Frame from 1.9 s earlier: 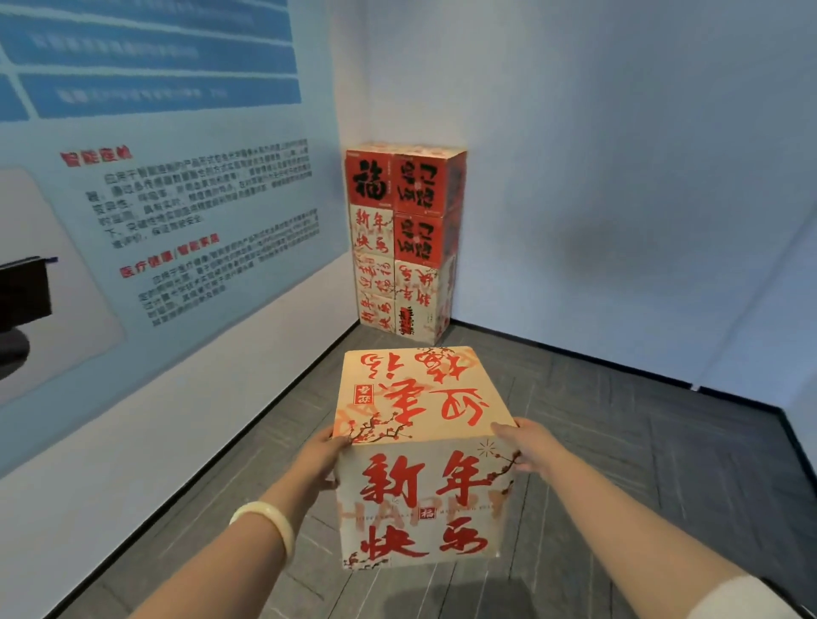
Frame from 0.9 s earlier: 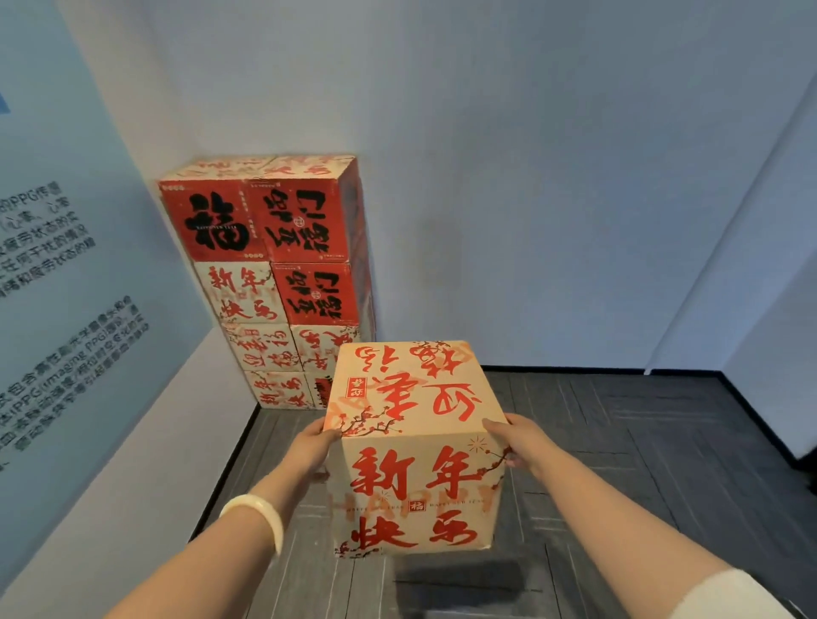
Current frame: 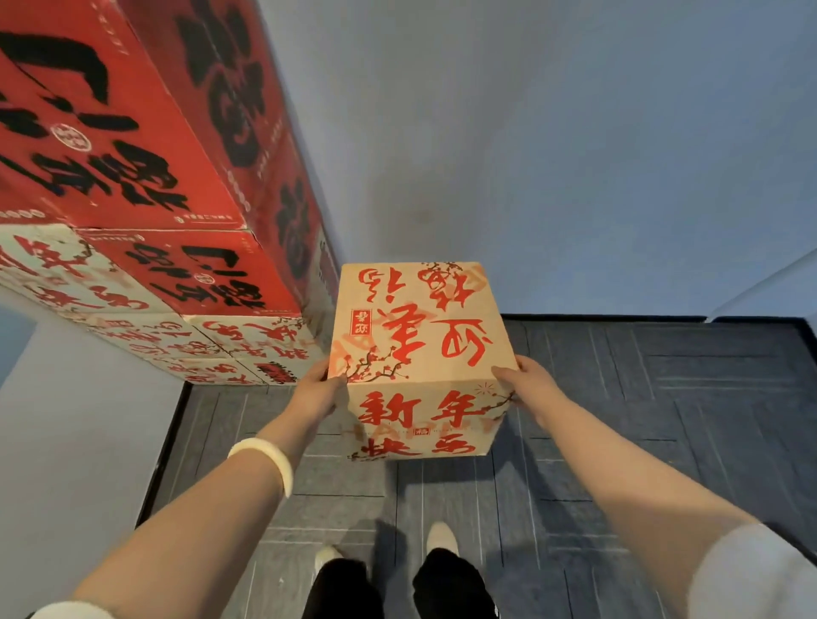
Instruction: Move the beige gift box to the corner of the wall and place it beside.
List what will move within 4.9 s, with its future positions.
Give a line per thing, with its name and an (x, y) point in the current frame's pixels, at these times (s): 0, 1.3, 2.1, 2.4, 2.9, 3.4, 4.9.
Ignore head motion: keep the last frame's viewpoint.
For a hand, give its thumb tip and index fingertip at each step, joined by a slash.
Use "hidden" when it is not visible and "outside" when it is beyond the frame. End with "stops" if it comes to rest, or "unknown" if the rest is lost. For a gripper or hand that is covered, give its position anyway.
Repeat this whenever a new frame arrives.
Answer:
beige gift box with red calligraphy: (419, 360) (386, 342) (380, 339) (380, 339) (379, 339) (379, 338) (384, 332)
left hand: (345, 371)/(347, 354) (343, 365)/(344, 368) (339, 370)/(332, 363) (338, 369)/(332, 365) (334, 370)/(330, 365) (333, 373)/(329, 366) (233, 533)/(232, 523)
right hand: (493, 367)/(499, 360) (418, 355)/(421, 353) (411, 352)/(415, 349) (411, 353)/(415, 349) (409, 352)/(415, 349) (410, 351)/(413, 351) (341, 480)/(342, 472)

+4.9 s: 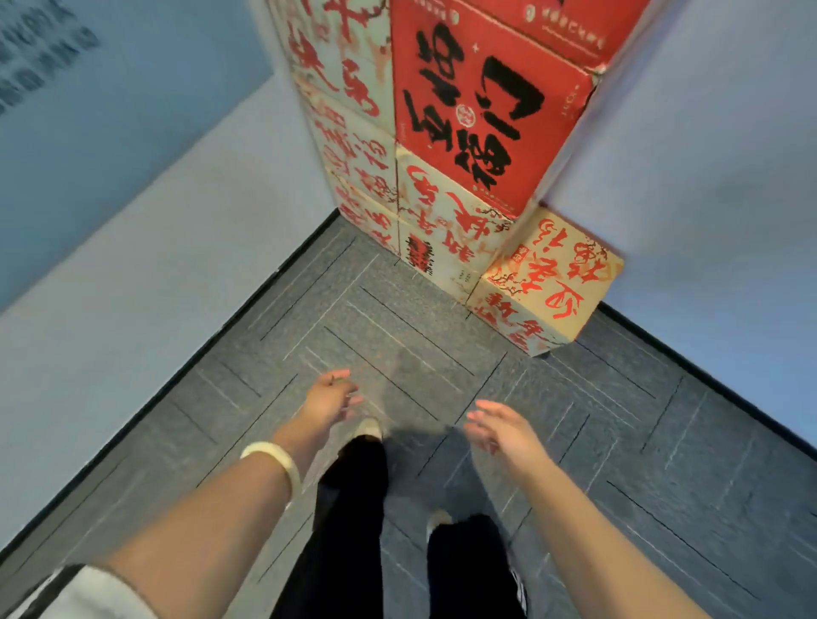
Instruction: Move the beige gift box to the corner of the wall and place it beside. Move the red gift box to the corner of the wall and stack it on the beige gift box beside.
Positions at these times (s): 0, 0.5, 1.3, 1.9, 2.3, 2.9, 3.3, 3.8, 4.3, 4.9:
left hand: (351, 388)/(351, 376) outside unknown
right hand: (474, 418)/(474, 408) outside unknown

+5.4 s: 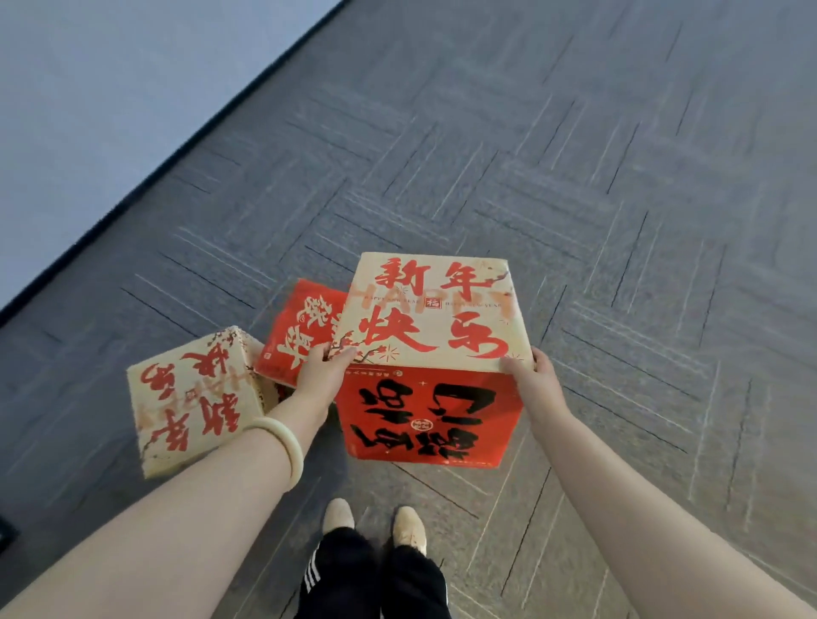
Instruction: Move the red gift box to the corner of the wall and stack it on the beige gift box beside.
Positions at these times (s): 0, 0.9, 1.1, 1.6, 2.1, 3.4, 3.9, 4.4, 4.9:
red gift box with beige top: (431, 355) outside hidden hidden hidden hidden hidden hidden hidden

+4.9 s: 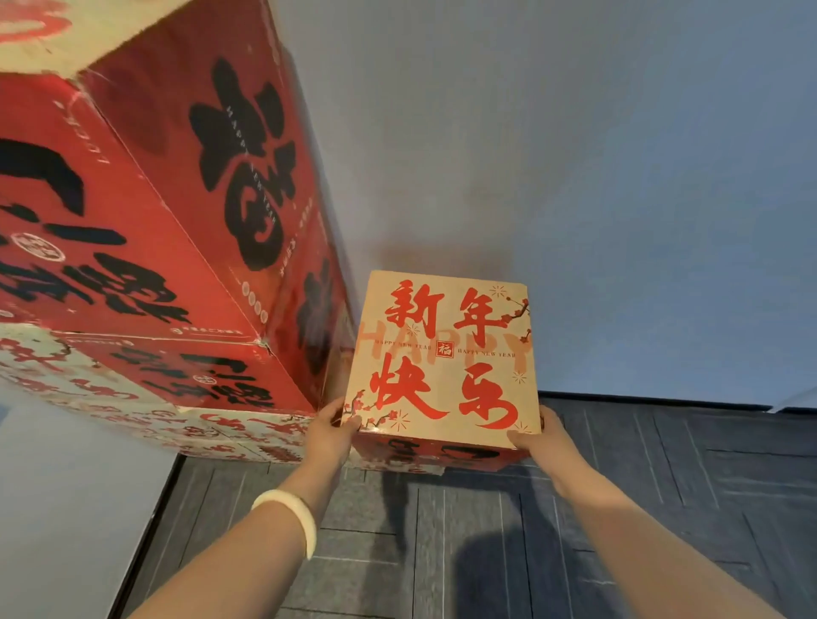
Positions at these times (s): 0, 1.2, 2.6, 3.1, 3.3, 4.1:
red gift box with beige top: (442, 368) (414, 368) (429, 376) (416, 377) stops
left hand: (357, 419)/(349, 399) (355, 405)/(336, 394) (364, 464)/(358, 437) (356, 462)/(349, 438) (357, 468)/(348, 443) (351, 467)/(344, 441)
right hand: (509, 435)/(518, 410) (461, 412)/(478, 397) (439, 459)/(459, 450) (433, 459)/(450, 450) stops

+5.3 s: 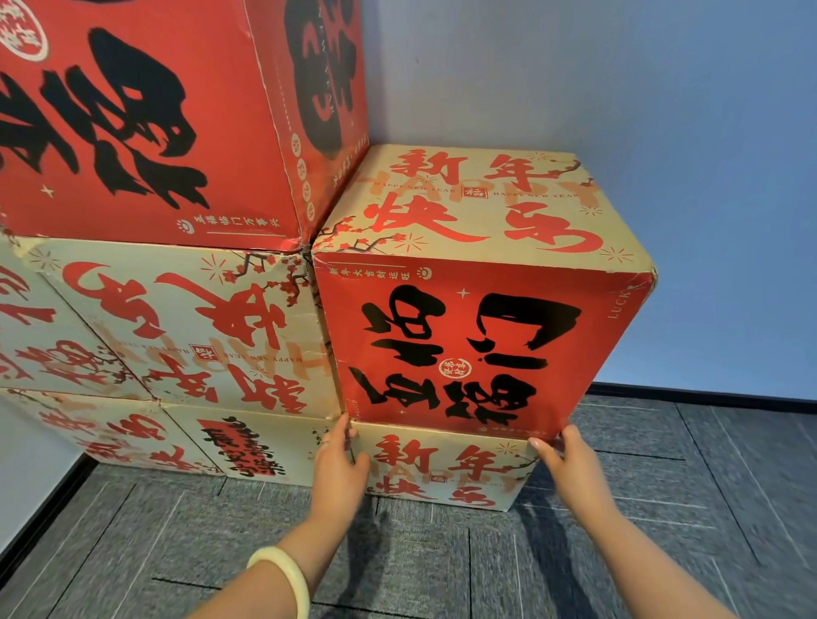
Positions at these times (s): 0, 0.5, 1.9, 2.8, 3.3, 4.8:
red gift box with beige top: (468, 283) (469, 282) (481, 285) (472, 283) (464, 283) (468, 223)
left hand: (363, 454)/(346, 410) (360, 452)/(347, 413) (354, 454)/(343, 408) (359, 451)/(346, 409) (360, 451)/(346, 413) (341, 488)/(323, 446)
right hand: (531, 438)/(545, 420) (530, 438)/(541, 427) (512, 446)/(534, 423) (512, 439)/(537, 419) (512, 437)/(537, 426) (534, 500)/(565, 463)

